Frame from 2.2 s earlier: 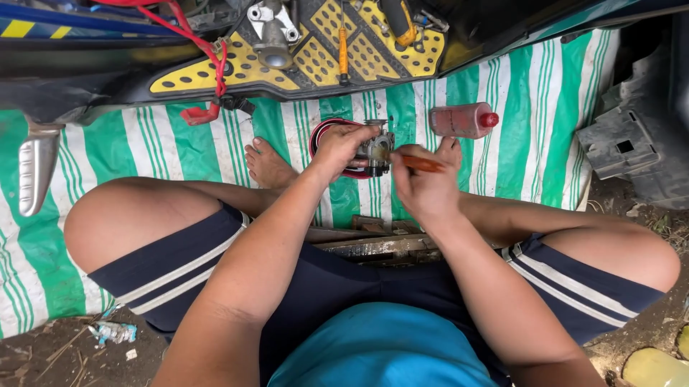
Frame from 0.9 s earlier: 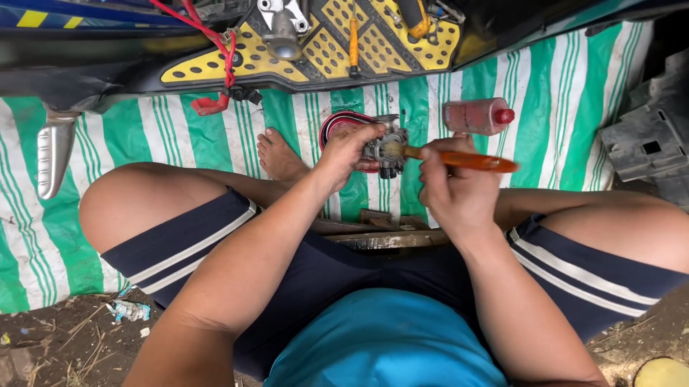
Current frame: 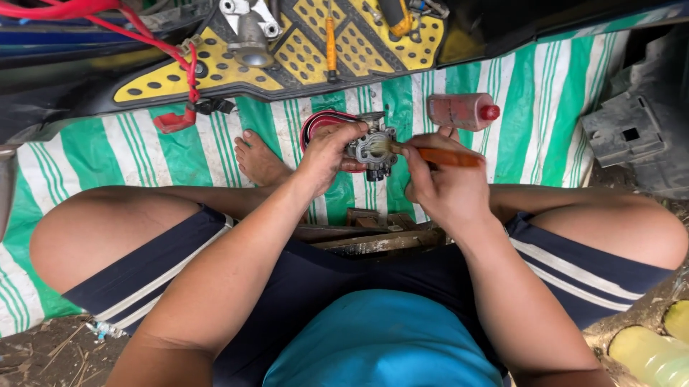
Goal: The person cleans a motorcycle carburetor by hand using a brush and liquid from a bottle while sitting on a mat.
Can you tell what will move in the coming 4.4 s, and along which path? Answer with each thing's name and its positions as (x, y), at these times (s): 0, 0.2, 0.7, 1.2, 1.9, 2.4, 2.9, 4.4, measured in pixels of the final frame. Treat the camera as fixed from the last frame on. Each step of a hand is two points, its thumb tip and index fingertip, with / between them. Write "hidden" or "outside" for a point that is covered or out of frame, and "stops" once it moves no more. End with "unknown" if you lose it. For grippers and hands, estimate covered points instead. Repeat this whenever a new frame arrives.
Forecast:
metal carburetor: (372, 147) (372, 147) (373, 148) (372, 153) (370, 156) (368, 157) (369, 163) (362, 158)
orange-handled paintbrush: (431, 154) (422, 155) (415, 171) (421, 175) (418, 188) (409, 193) (423, 182) (421, 160)
left hand: (368, 127)/(366, 130) (368, 126)/(364, 131) (369, 128)/(369, 131) (369, 131)/(369, 134) (370, 132)/(367, 138) (367, 134)/(360, 142) (368, 136)/(364, 145) (361, 133)/(362, 140)
right hand: (409, 146)/(406, 151) (405, 143)/(402, 145) (393, 160)/(384, 162) (407, 167)/(399, 168) (397, 179)/(386, 176) (392, 191)/(385, 189) (401, 173)/(396, 170) (410, 155)/(403, 151)

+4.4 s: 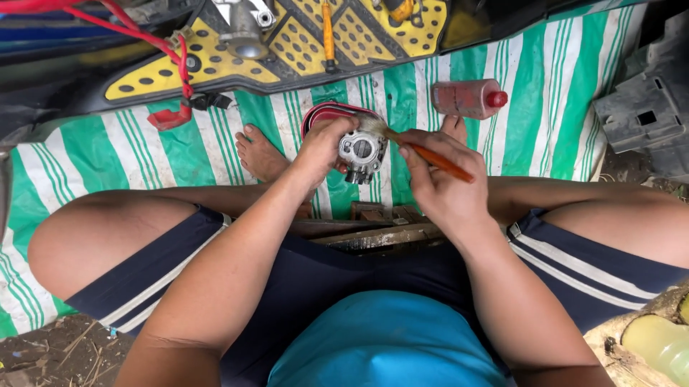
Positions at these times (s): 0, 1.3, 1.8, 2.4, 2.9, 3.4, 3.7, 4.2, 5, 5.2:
metal carburetor: (362, 149) (348, 143) (354, 141) (354, 143) (357, 148) (359, 148) (364, 148) (363, 152) (370, 124) (383, 135)
orange-handled paintbrush: (420, 151) (399, 186) (402, 175) (424, 191) (465, 199) (419, 196) (408, 197) (402, 194) (419, 154) (436, 156)
left hand: (360, 124)/(361, 131) (348, 106)/(357, 119) (354, 108)/(361, 118) (359, 125)/(373, 94) (353, 120)/(384, 101) (356, 129)/(374, 111) (366, 130)/(382, 105) (365, 118)/(376, 116) (337, 105)/(354, 81) (347, 116)/(369, 94)
right hand: (408, 145)/(401, 141) (371, 173)/(365, 171) (384, 165)/(376, 169) (402, 176)/(390, 179) (432, 184)/(427, 184) (396, 179)/(388, 175) (384, 180)/(378, 171) (382, 186)/(375, 182) (374, 183)/(404, 117) (371, 175)/(393, 103)

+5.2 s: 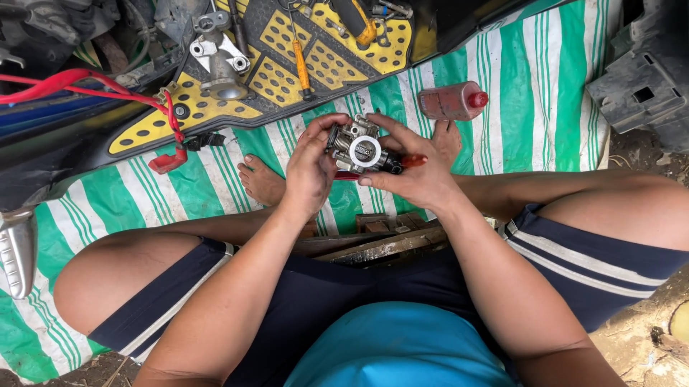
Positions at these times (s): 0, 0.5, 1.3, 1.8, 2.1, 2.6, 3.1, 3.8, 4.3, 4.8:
metal carburetor: (360, 148) (366, 161) (368, 162) (363, 156) (366, 155) (366, 157) (369, 155) (366, 154) (363, 152) (362, 148)
orange-handled paintbrush: (410, 161) (413, 161) (415, 142) (443, 197) (403, 202) (419, 187) (402, 195) (414, 187) (401, 191) (405, 193)
left hand: (324, 135)/(343, 112) (347, 151)/(344, 147) (351, 130)/(346, 166) (340, 130)/(343, 160) (341, 131)/(342, 152) (348, 138)/(347, 156) (352, 135)/(353, 155) (348, 134)/(348, 143) (346, 133)/(341, 145) (343, 129)/(340, 142)
right hand: (351, 187)/(363, 118) (375, 186)/(368, 141) (381, 142)/(367, 129) (429, 192)/(425, 189) (395, 204)/(388, 189) (405, 181)/(395, 177) (385, 191)/(377, 185) (390, 184)/(386, 179) (379, 186)/(379, 187) (388, 189)/(378, 186)

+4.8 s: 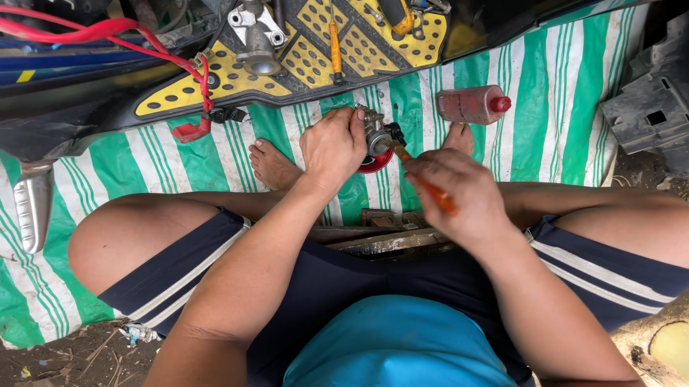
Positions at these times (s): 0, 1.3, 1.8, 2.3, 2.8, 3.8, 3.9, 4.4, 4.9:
metal carburetor: (378, 134) (378, 139) (382, 144) (373, 140) (347, 140) (365, 160) stops
orange-handled paintbrush: (422, 180) (456, 176) (435, 155) (461, 134) (369, 159) (402, 171) (413, 172) (408, 167) (404, 157)
left hand: (362, 113)/(355, 126) (363, 122)/(361, 130) (366, 125)/(362, 131) (359, 116)/(355, 139) (322, 113)/(324, 134) (359, 135)/(346, 154) stops
right hand: (404, 173)/(396, 170) (440, 173)/(433, 167) (422, 146)/(412, 145) (452, 128)/(447, 125) (366, 173)/(363, 168) (400, 171)/(387, 164) (417, 172)/(401, 167) (408, 166)/(393, 161) (423, 157)/(405, 153)

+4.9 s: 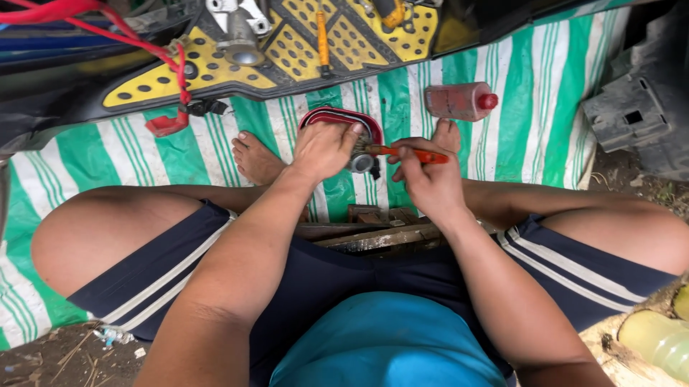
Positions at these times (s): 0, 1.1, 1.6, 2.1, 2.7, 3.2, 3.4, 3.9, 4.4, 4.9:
metal carburetor: (362, 155) (363, 157) (357, 158) (353, 158) (350, 158) (347, 157) (344, 155) stops
orange-handled paintbrush: (403, 153) (404, 152) (413, 151) (416, 151) (405, 151) (408, 152) (418, 147) (410, 152) (393, 158) (399, 162)
left hand: (356, 128)/(343, 149) (359, 132)/(346, 149) (352, 134)/(337, 154) (349, 136)/(335, 151) (345, 141)/(334, 150) (336, 141)/(336, 145) (330, 139)/(334, 141) (321, 128)/(321, 144) stops
right hand: (422, 153)/(404, 148) (407, 150)/(392, 149) (421, 148)/(406, 145) (423, 149)/(406, 146) (411, 150)/(396, 148) (417, 152)/(399, 149) (427, 144)/(410, 142) (411, 151)/(395, 148) (388, 152)/(375, 151) (395, 164)/(374, 153)

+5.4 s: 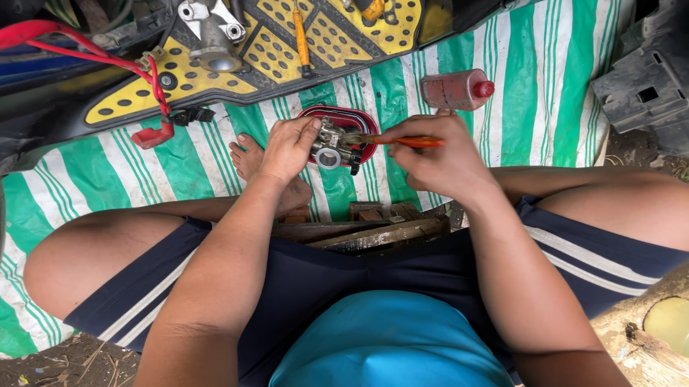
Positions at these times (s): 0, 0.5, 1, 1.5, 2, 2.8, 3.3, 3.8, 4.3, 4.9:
metal carburetor: (333, 146) (333, 146) (330, 141) (335, 137) (336, 133) (334, 131) (334, 135) (342, 137) (347, 140) (344, 144)
orange-handled paintbrush: (394, 141) (407, 128) (389, 129) (377, 130) (371, 158) stops
plastic bottle with red cap: (456, 90) (456, 90) (456, 90) (456, 90) (456, 90) (456, 90) (456, 96) (437, 179) (432, 185) (428, 189)
left hand: (315, 122)/(319, 137) (318, 124)/(320, 137) (311, 117)/(316, 130) (316, 113)/(321, 130) (317, 106)/(320, 132) (320, 106)/(323, 135) (321, 125)/(320, 134) (343, 131)/(332, 126) (339, 147)/(341, 127) (331, 148)/(345, 137)
right hand: (397, 154)/(380, 150) (407, 136)/(391, 127) (396, 130)/(387, 119) (382, 142)/(388, 132) (389, 137)/(377, 124) (443, 114)/(489, 118) (448, 100)/(473, 89) (417, 184)/(413, 145) (416, 176)/(408, 148) (412, 176)/(405, 153)

